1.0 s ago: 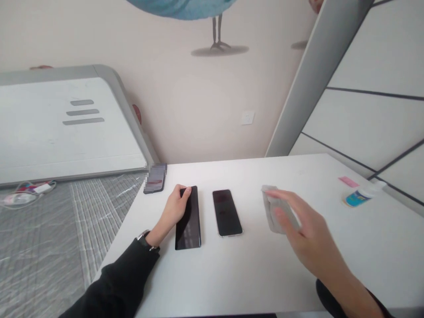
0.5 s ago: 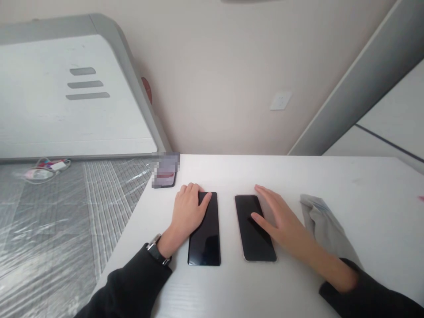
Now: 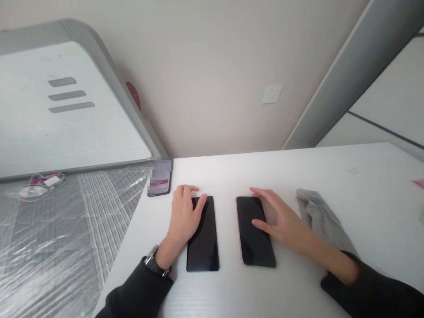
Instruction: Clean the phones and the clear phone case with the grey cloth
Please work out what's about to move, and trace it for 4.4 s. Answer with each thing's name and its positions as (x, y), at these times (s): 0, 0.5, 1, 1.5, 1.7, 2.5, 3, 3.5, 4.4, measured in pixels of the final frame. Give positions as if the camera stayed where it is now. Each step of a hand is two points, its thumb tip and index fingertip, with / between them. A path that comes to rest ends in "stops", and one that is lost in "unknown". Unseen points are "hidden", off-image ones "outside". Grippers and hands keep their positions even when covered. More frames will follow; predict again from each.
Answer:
black phone with pale pink edges: (256, 231) (259, 212) (236, 222) (236, 232) (235, 233) (237, 239) (237, 240) (234, 218) (240, 217)
clear phone case: (256, 232) (260, 213) (236, 223) (237, 233) (236, 234) (238, 240) (238, 241) (235, 219) (241, 217)
left hand: (201, 195)/(199, 194) (246, 230)/(241, 190) (203, 215)/(227, 197) (206, 220)/(230, 203) (205, 221)/(231, 206) (211, 226)/(229, 211) (211, 228)/(232, 211) (207, 215)/(225, 193) (209, 216)/(226, 193)
right hand: (252, 216)/(249, 192) (268, 199)/(257, 185) (260, 221)/(243, 210) (265, 232)/(242, 221) (264, 234)/(244, 222) (262, 249)/(250, 231) (261, 246)/(251, 234) (261, 239)/(244, 210) (262, 237)/(249, 211)

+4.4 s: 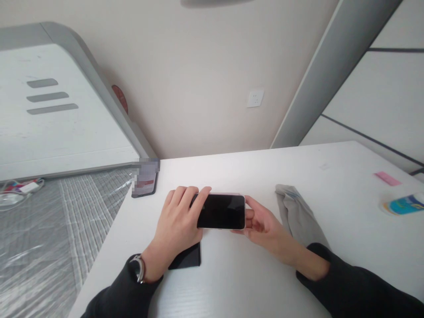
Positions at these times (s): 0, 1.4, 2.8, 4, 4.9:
black phone with pale pink edges: (218, 211) (219, 212) (216, 212) (213, 219) (226, 314)
clear phone case: (219, 211) (219, 214) (219, 217) (245, 223) (262, 268)
left hand: (191, 213)/(208, 190) (189, 214)/(208, 188) (190, 219)/(208, 186) (218, 239)/(222, 194) (242, 314)/(232, 261)
right hand: (236, 228)/(229, 206) (241, 230)/(229, 206) (247, 234)/(228, 205) (244, 226)/(225, 208) (290, 204)/(294, 196)

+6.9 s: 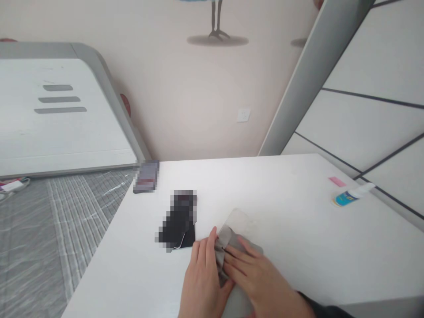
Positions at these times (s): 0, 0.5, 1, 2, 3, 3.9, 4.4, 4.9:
clear phone case: (233, 233) (235, 232) (237, 226) (241, 248) (239, 242) (236, 251) (235, 249) (236, 245)
grey cloth: (232, 254) (231, 256) (234, 258) (234, 241) (234, 242) (235, 237) (240, 230) (240, 226)
right hand: (225, 301)/(219, 245) (232, 293)/(223, 251) (233, 304)/(218, 247) (226, 295)/(218, 239) (235, 295)/(221, 246) (235, 293)/(223, 240) (236, 293)/(228, 241) (231, 281)/(225, 238)

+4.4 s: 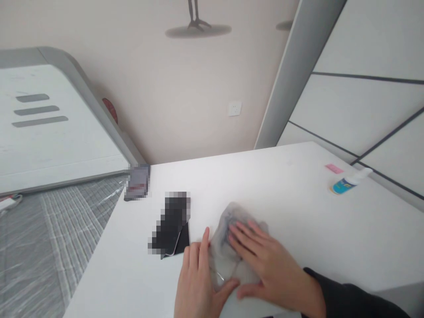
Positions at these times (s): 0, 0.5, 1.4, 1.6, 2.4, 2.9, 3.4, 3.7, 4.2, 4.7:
clear phone case: (223, 259) (225, 257) (233, 222) (225, 254) (225, 254) (225, 262) (228, 248) (229, 244) (234, 228) (233, 232)
grey cloth: (235, 231) (235, 227) (227, 245) (230, 225) (232, 221) (231, 226) (236, 221) (232, 242) (226, 250) (225, 250)
right hand: (234, 300)/(224, 243) (229, 287)/(221, 240) (226, 295)/(213, 247) (228, 290)/(216, 239) (229, 290)/(217, 244) (229, 287)/(217, 248) (239, 288)/(223, 247) (235, 304)/(219, 247) (232, 307)/(216, 248) (238, 317)/(222, 258)

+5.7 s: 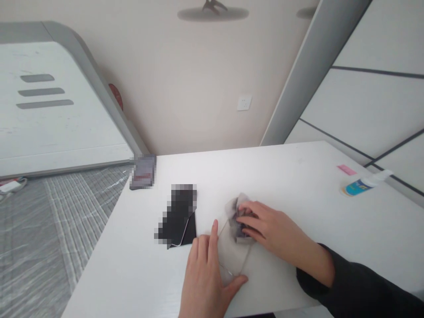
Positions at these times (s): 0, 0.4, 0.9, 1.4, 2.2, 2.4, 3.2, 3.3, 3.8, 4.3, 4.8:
clear phone case: (235, 246) (234, 246) (232, 243) (232, 249) (233, 244) (234, 246) (233, 244) (237, 229) (239, 228) (233, 245) (235, 244)
grey cloth: (238, 218) (236, 217) (236, 218) (231, 225) (228, 238) (232, 226) (232, 220) (226, 256) (223, 255) (226, 232) (238, 219)
right hand: (242, 228)/(234, 229) (238, 257)/(230, 235) (239, 281)/(226, 243) (238, 225)/(234, 229) (231, 236)/(220, 234) (234, 228)/(230, 234) (233, 231)/(230, 239) (230, 239)/(229, 247) (232, 238)/(230, 249) (228, 232)/(221, 237) (241, 223)/(233, 232)

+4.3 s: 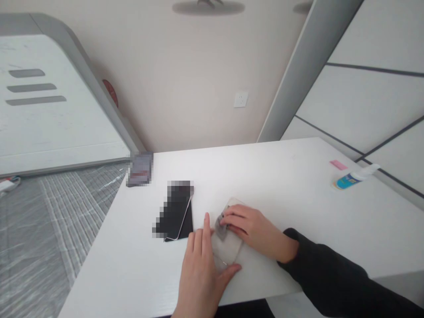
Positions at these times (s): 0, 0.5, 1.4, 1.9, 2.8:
grey cloth: (222, 226) (234, 214) (223, 223) (228, 209) (232, 206)
right hand: (223, 226)/(217, 231) (236, 217)/(228, 227) (232, 223)/(227, 231) (225, 226)/(221, 233) (230, 227)/(222, 233)

